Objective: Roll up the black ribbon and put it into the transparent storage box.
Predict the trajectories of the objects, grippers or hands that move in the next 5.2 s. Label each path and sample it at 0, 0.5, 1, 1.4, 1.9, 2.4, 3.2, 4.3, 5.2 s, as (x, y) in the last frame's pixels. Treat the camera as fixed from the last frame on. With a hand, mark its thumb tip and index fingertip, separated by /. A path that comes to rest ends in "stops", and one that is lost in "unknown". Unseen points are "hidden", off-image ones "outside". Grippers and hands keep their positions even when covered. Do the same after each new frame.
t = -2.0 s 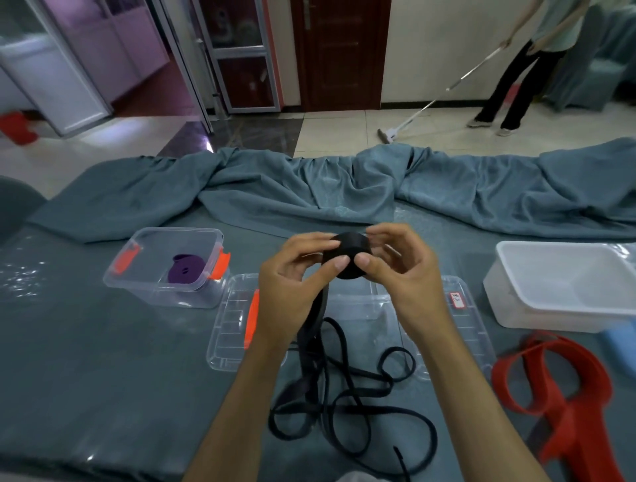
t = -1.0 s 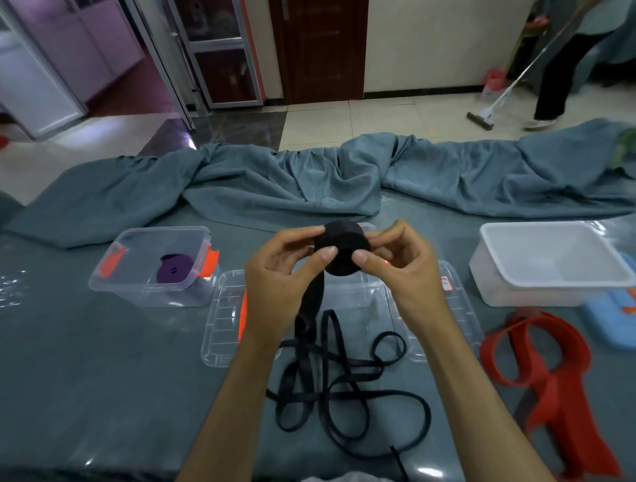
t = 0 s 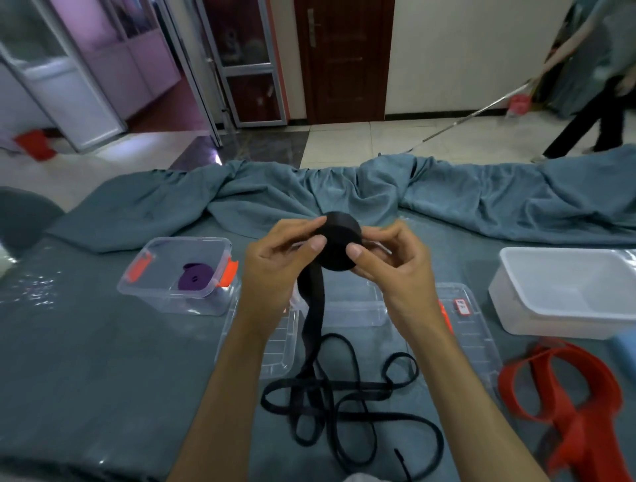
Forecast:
wide black ribbon: (338, 241) (323, 199) (336, 146) (352, 222) (348, 257) (330, 270) (341, 273) (356, 285) (361, 269)
left hand: (320, 238)/(321, 215) (304, 193)/(295, 174) (302, 128)/(297, 116) (331, 212)/(328, 191) (333, 258)/(329, 232) (321, 261)/(314, 241) (329, 271)/(317, 242) (341, 275)/(333, 256) (336, 257)/(339, 241)
right hand: (350, 249)/(363, 245) (337, 197)/(361, 191) (356, 133)/(382, 123) (370, 212)/(385, 186) (355, 256)/(373, 246) (340, 268)/(359, 258) (350, 270)/(376, 261) (368, 278)/(382, 261) (371, 266)/(375, 241)

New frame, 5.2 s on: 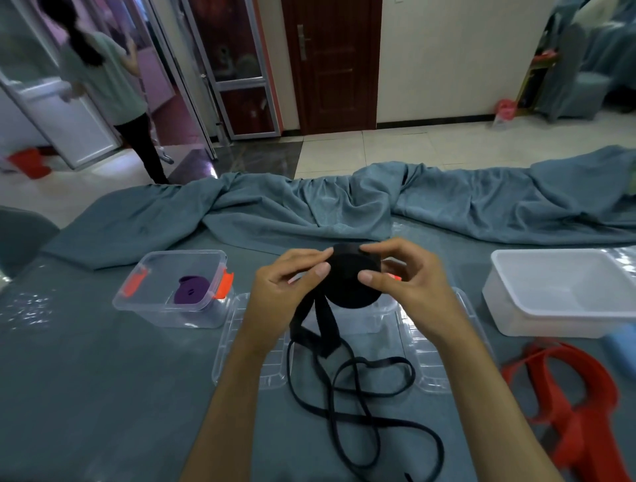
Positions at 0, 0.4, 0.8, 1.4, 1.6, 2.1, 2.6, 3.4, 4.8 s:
wide black ribbon: (351, 276) (345, 274) (345, 292) (343, 304) (353, 293) (367, 283) (370, 292) (351, 318) (354, 319)
left hand: (326, 265)/(329, 250) (330, 269)/(316, 240) (335, 284)/(316, 242) (316, 287)/(311, 269) (275, 296)/(299, 297) (320, 362)/(319, 328) (308, 330)/(292, 337) (326, 315)/(326, 293) (335, 305)/(335, 286)
right hand: (360, 274)/(364, 249) (357, 263)/(357, 246) (347, 284)/(348, 252) (346, 300)/(342, 272) (358, 285)/(360, 257) (373, 272)/(379, 245) (371, 287)/(377, 260) (346, 319)/(346, 281) (357, 300)/(371, 288)

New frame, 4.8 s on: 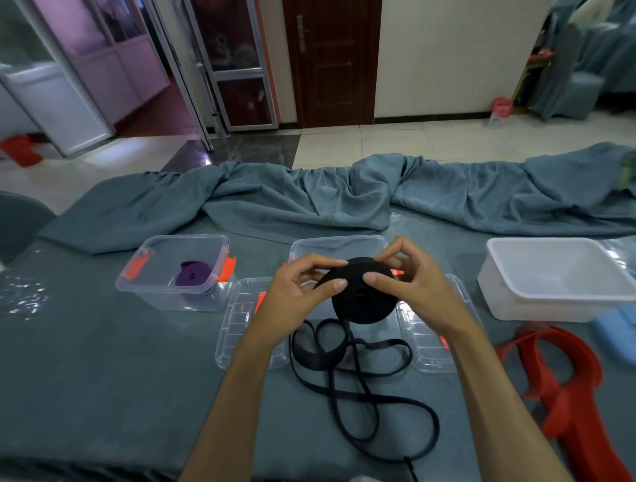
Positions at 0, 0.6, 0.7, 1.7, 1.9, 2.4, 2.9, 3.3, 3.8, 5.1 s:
wide black ribbon: (361, 291) (357, 271) (351, 276) (352, 275) (351, 274) (353, 259) (339, 252) (341, 267) (340, 278) (338, 279)
left hand: (343, 277)/(343, 260) (334, 273)/(335, 246) (331, 264)/(330, 244) (331, 262)/(327, 257) (323, 259)/(325, 255) (328, 269)/(322, 258) (322, 256)/(316, 252) (330, 270)/(325, 267) (330, 282)/(326, 277) (333, 376)/(340, 367)
right hand: (365, 272)/(377, 263) (359, 262)/(369, 244) (356, 267)/(376, 252) (356, 273)/(357, 240) (355, 271)/(361, 242) (359, 260)/(371, 243) (353, 257)/(357, 250) (351, 273)/(353, 276) (348, 282)/(353, 286) (400, 366)/(399, 367)

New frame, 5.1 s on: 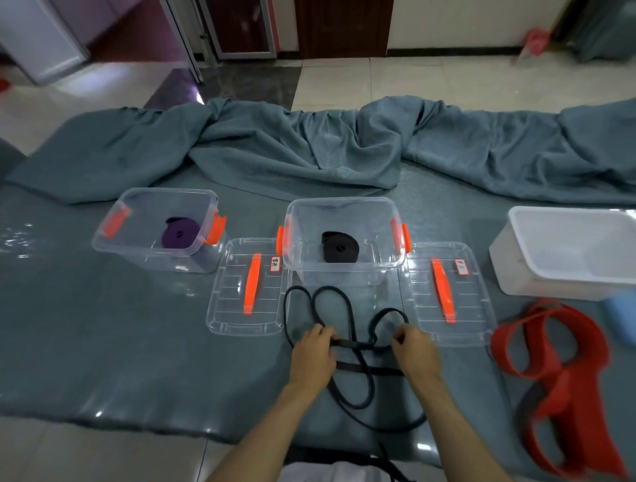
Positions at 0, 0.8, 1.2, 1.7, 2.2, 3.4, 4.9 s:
narrow black ribbon: (356, 358) (346, 330) (351, 311) (354, 298) (369, 305) (354, 289) (356, 296)
left hand: (329, 348)/(336, 338) (314, 266)/(314, 249) (342, 266)/(342, 248) (348, 213)/(363, 181) (375, 220)/(371, 188) (348, 198)/(345, 148) (360, 204)/(355, 187)
right hand: (399, 340)/(398, 341) (389, 350)/(391, 326) (368, 278)/(363, 262) (353, 233)/(364, 205) (363, 225)/(383, 202) (366, 174)/(373, 159) (382, 193)/(381, 172)

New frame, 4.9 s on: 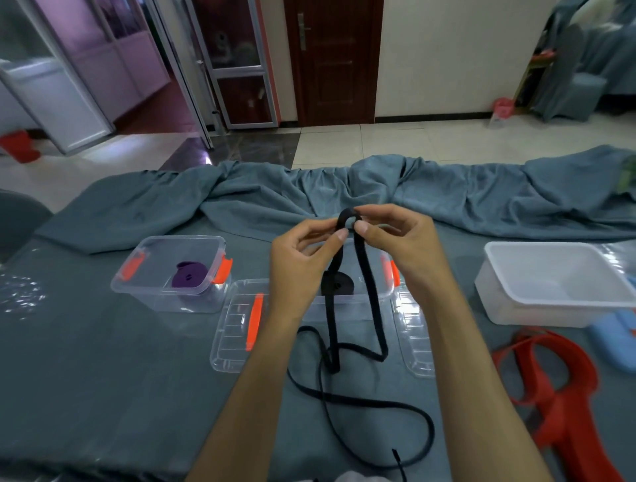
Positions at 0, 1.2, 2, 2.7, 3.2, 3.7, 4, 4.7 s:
narrow black ribbon: (348, 318) (341, 324) (341, 311) (337, 300) (339, 300) (341, 307) (345, 311) (334, 314)
left hand: (343, 234)/(339, 221) (357, 248)/(351, 232) (341, 217)/(336, 212) (335, 224)/(329, 216) (335, 221)/(329, 218) (342, 222)/(339, 208) (351, 230)/(347, 207) (338, 227)/(328, 214)
right hand: (359, 225)/(358, 209) (364, 230)/(365, 221) (354, 215)/(347, 214) (353, 212)/(348, 214) (351, 214)/(347, 211) (355, 209)/(357, 212) (363, 212)/(365, 214) (349, 242)/(359, 241)

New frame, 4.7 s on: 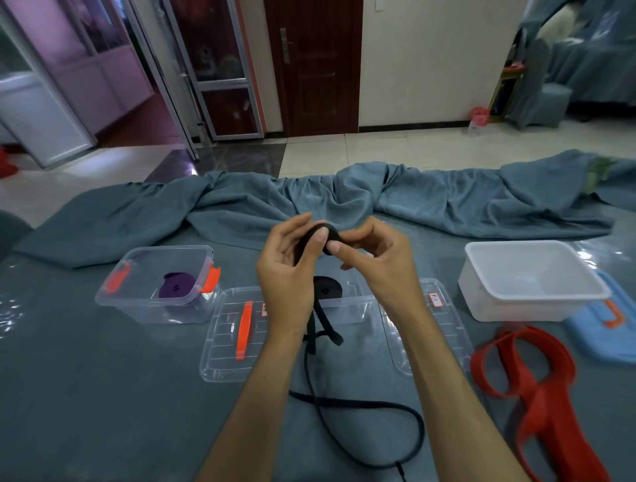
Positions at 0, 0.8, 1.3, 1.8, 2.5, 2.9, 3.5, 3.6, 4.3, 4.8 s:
narrow black ribbon: (320, 313) (334, 230) (332, 226) (329, 225) (331, 225) (337, 226) (338, 229) (335, 233) (335, 235) (338, 230)
left hand: (322, 229)/(311, 217) (325, 227)/(324, 208) (321, 226)/(317, 212) (321, 227)/(314, 214) (324, 226)/(317, 207) (326, 229)/(322, 208) stops
right hand: (332, 244)/(342, 243) (344, 223)/(353, 225) (335, 224)/(344, 221) (334, 221)/(336, 205) (337, 221)/(343, 205) (343, 224)/(349, 208) (347, 222)/(353, 201) (344, 229)/(351, 218) (343, 233)/(354, 222) (344, 222)/(354, 207)

